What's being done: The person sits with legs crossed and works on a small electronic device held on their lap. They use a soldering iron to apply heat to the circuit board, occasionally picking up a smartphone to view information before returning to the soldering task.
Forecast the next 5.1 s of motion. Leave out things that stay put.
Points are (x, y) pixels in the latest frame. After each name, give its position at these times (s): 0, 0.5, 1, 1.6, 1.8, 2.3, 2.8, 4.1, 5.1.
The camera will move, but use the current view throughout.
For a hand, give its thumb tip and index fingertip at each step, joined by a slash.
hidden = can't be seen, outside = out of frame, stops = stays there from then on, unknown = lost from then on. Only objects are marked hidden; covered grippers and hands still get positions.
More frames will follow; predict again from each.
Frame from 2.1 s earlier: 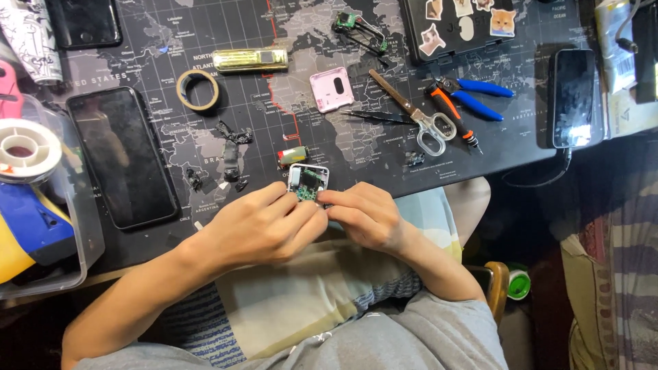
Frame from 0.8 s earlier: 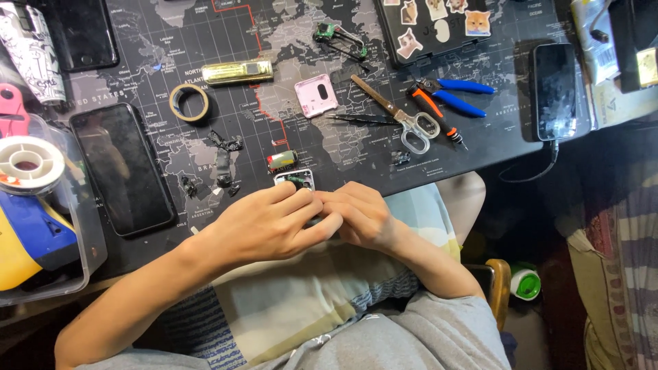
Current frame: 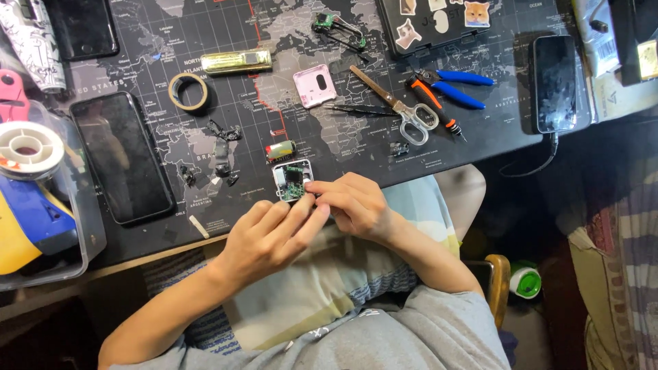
small open white device with green circuit board: (293, 180) (293, 180) hidden hidden hidden hidden (309, 177) (303, 189) (305, 183)
left hand: (309, 215)/(325, 208) (314, 208)/(326, 196) (316, 198)/(321, 195) (326, 176)/(334, 164) (328, 176)/(332, 165) (317, 189)/(323, 186) (318, 200)/(329, 189) (296, 196)/(295, 216) (303, 199)/(301, 201)
right hand: (323, 204)/(317, 202) (328, 192)/(319, 204) (329, 192)/(318, 202) (336, 181)/(334, 190) (333, 184)/(332, 193) (329, 186)/(327, 192) (324, 194)/(327, 199) (327, 212)/(323, 211) (320, 195)/(327, 187)

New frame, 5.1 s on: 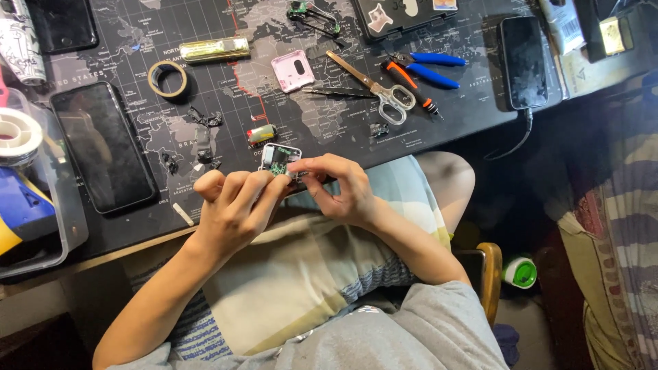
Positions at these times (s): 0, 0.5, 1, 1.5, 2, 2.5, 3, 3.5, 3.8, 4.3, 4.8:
small open white device with green circuit board: (281, 161) (279, 162) (282, 165) (284, 165) (275, 170) (274, 170) (270, 163) (270, 159) stops
left hand: (279, 176)/(278, 181) (277, 181)/(277, 179) (282, 182)/(282, 184) (285, 180)/(284, 188) (292, 188)/(287, 189) (296, 186)/(290, 189) (291, 177)/(286, 181) (291, 176)/(286, 172) stops
right hand: (297, 174)/(301, 163) (295, 177)/(291, 164) (307, 187)/(308, 153) (302, 195)/(306, 155) (299, 210)/(307, 168) (298, 207)/(300, 178) (330, 187)/(327, 161) (331, 163)/(321, 143) (339, 156)/(331, 145) (343, 149)/(338, 147) (346, 145)/(345, 142)

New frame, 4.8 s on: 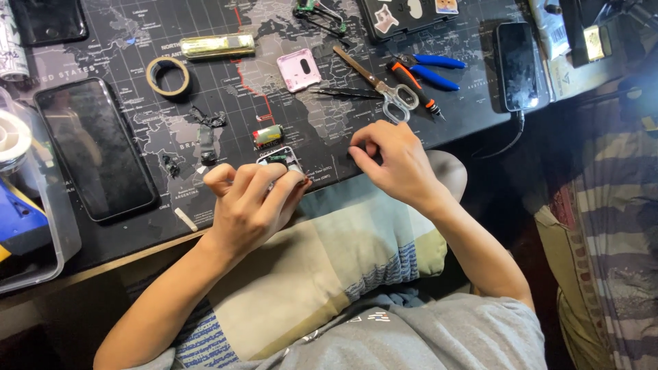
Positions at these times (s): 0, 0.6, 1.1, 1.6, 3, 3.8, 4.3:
small open white device with green circuit board: (280, 163) (275, 163) (278, 175) hidden (281, 182) stops
black soldering iron: hidden hidden hidden outside (387, 143) (341, 133) (389, 153)
left hand: (299, 179)/(297, 176) (307, 182)/(307, 181) (302, 180)/(319, 183) (315, 174)/(321, 173) (311, 180)/(303, 167) (301, 175)/(291, 169) (300, 158)/(295, 157)
right hand: (353, 149)/(352, 146) (369, 154)/(368, 150) (603, 59)/(622, 50) outside/(654, 27) (379, 183)/(391, 167) (307, 174)/(338, 140) (400, 166)/(399, 153)

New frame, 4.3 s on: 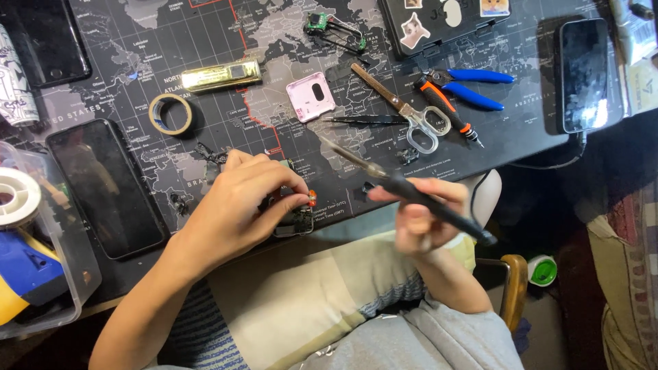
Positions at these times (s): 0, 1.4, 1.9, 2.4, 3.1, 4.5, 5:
small open white device with green circuit board: (293, 214) (306, 217) (307, 217) (294, 215) stops
black soldering iron: (409, 191) (404, 211) (404, 210) (414, 207) (414, 200) (345, 165) (305, 158)
left hand: (307, 199)/(302, 198) (311, 187)/(307, 189) (313, 187)/(308, 189) (286, 164)/(280, 168) (254, 135)/(246, 140) (246, 141)/(235, 146) (250, 147)/(240, 145)
right hand: (421, 210)/(421, 191) (413, 216)/(416, 208) (413, 217)/(416, 207) (425, 211)/(430, 207) (425, 211)/(433, 200) (323, 178)/(323, 160) (294, 174)/(281, 143)

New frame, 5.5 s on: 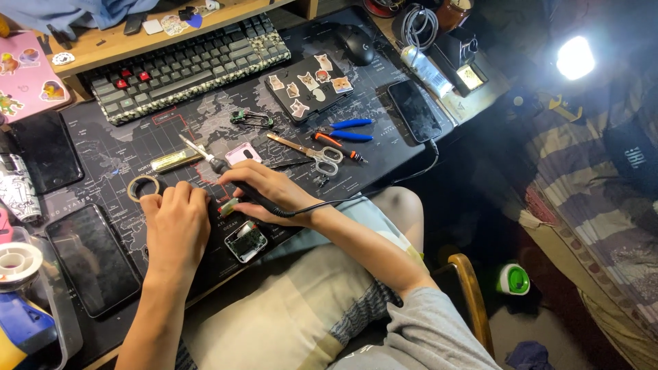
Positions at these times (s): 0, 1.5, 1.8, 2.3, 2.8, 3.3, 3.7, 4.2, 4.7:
black soldering iron: (236, 179) (537, 113) (531, 83) (518, 56) (505, 64) hidden hidden hidden hidden
small green and yellow battery with red end: (228, 207) (251, 196) stops
left hand: (202, 196)/(197, 201) (224, 266)/(228, 222) (230, 267)/(231, 219) (245, 265)/(240, 232) (254, 265)/(245, 227) (261, 269)/(240, 231) (251, 258)/(238, 236) (241, 252)/(239, 242) (238, 245)/(237, 241)
right hand: (234, 205)/(220, 179) (532, 97)/(527, 100) (520, 72)/(524, 69) (501, 50)/(502, 48) (476, 86)/(481, 76) (269, 260)/(251, 221) (257, 249)/(226, 223) (260, 244)/(236, 220) (264, 263)/(253, 259)

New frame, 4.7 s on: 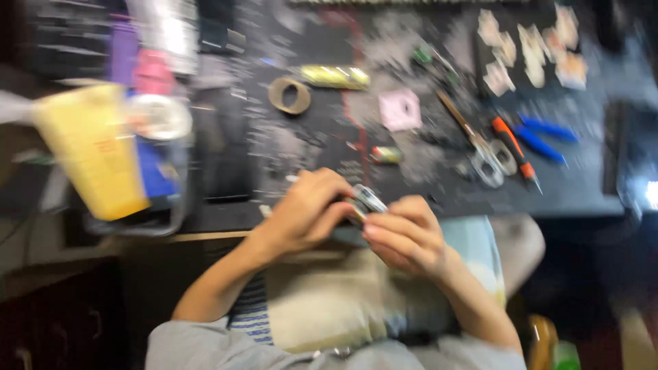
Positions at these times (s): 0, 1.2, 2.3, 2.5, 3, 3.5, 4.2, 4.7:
left hand: (354, 205)/(354, 199) (358, 227)/(355, 214) (359, 234)/(353, 236) (362, 238)/(353, 239) (356, 238)/(358, 243) (358, 236)/(359, 239) (366, 229)/(368, 223) (367, 229)/(368, 230)
right hand: (371, 238)/(367, 231) (371, 230)/(362, 225) (373, 232)/(381, 232) (373, 239)/(382, 236) (389, 236)/(386, 235) (384, 230)/(382, 233) (384, 231)/(382, 233) (393, 224)/(389, 230)

